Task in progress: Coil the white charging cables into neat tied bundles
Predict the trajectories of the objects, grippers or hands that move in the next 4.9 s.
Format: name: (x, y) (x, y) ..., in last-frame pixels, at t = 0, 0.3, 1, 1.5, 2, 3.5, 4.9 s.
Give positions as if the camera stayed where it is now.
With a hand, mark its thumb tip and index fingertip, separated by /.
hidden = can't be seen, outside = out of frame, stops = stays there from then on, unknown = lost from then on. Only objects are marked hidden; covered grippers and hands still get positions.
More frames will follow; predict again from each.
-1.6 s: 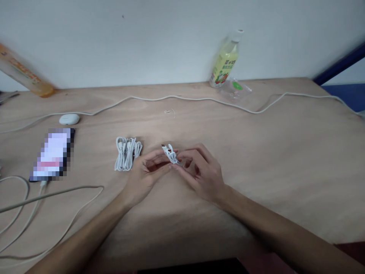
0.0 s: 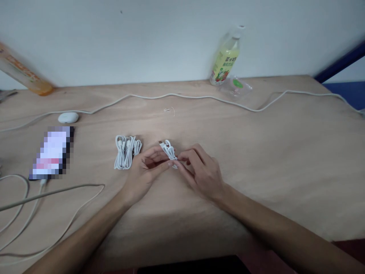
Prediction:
left hand: (176, 162)/(173, 153) (179, 164)/(174, 153) (177, 162)/(177, 151) (176, 159)/(176, 151) (173, 154)/(174, 150) (178, 164)/(178, 155) (176, 160)/(161, 156)
right hand: (176, 159)/(178, 163) (179, 157)/(176, 161) (178, 158)/(174, 160) (183, 156)/(171, 160) (176, 160)/(171, 157) (176, 161)/(180, 165) (176, 163)/(175, 168)

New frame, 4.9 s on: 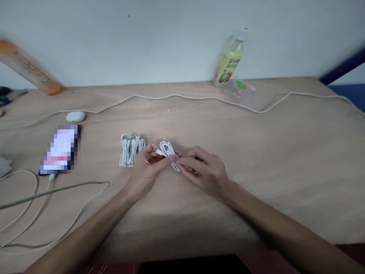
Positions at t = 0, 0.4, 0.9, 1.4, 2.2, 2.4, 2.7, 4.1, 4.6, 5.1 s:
white USB charging cable: (171, 155) (170, 155) (177, 161) stops
white twist tie: (174, 161) (169, 171) (184, 156) (179, 157) stops
left hand: (180, 158)/(164, 155) (179, 157)/(162, 155) (178, 156)/(172, 156) (176, 157)/(180, 162) (176, 159)/(178, 168) (176, 159)/(176, 169) (176, 158)/(175, 168) (176, 161)/(178, 170) (178, 160)/(178, 170) (178, 159)/(177, 162)
right hand: (180, 161)/(178, 167) (176, 173)/(174, 180) (183, 151)/(188, 158) (179, 155)/(184, 160) (181, 159)/(176, 165) (181, 161)/(174, 165) (180, 160)/(175, 161) (179, 159)/(182, 169) (177, 159)/(182, 165) (179, 157)/(183, 162)

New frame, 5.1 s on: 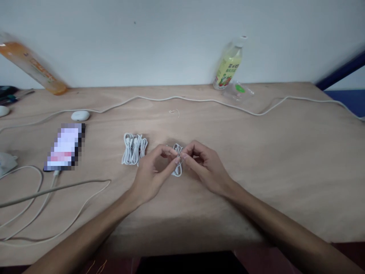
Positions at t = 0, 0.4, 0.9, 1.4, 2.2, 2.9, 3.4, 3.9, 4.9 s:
right hand: (180, 155)/(184, 161) (181, 156)/(184, 161) (181, 155)/(182, 161) (182, 156)/(180, 161) (182, 157)/(182, 162) (181, 155)/(184, 160) (181, 152)/(180, 154) (179, 153)/(183, 160) (180, 154)/(180, 158)

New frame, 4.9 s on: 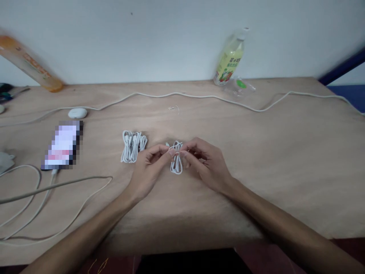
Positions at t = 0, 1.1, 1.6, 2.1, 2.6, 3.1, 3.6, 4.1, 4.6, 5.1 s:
white USB charging cable: (176, 158) (177, 158) (177, 158) (179, 158) (178, 158) (177, 159) (177, 159) (176, 155) (180, 153) (181, 149)
white twist tie: (176, 151) (178, 154) (178, 151) (187, 155) (186, 150) (189, 143) (194, 141) stops
left hand: (177, 150)/(176, 158) (176, 152)/(175, 156) (176, 152)/(177, 157) (176, 154)/(177, 159) (179, 152)/(178, 157) (173, 149)/(172, 152) (171, 150)/(170, 153) (168, 149)/(168, 152) (174, 151)/(174, 154) (170, 156)/(170, 168)
right hand: (180, 152)/(180, 156) (175, 154)/(176, 158) (176, 152)/(178, 156) (178, 156)/(181, 158) (179, 148)/(181, 156) (181, 147)/(183, 152) (194, 137)/(198, 146) (168, 163)/(179, 160) (175, 162)/(180, 158) (176, 154)/(178, 159)

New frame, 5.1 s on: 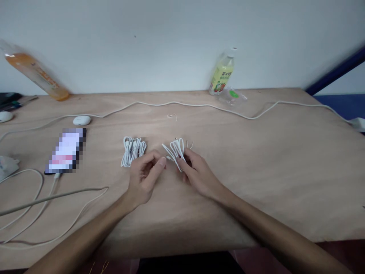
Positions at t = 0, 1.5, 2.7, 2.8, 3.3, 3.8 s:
white USB charging cable: (177, 154) (177, 158) (174, 164) (175, 166) stops
left hand: (168, 160)/(167, 171) (175, 154)/(171, 158) (173, 153)/(178, 156) (176, 154)/(178, 158) (179, 159)/(176, 158) (179, 158)/(177, 160)
right hand: (174, 158)/(175, 163) (183, 150)/(182, 158) (174, 152)/(177, 161) (173, 153)/(178, 163) (172, 157)/(175, 164) (171, 158)/(174, 166)

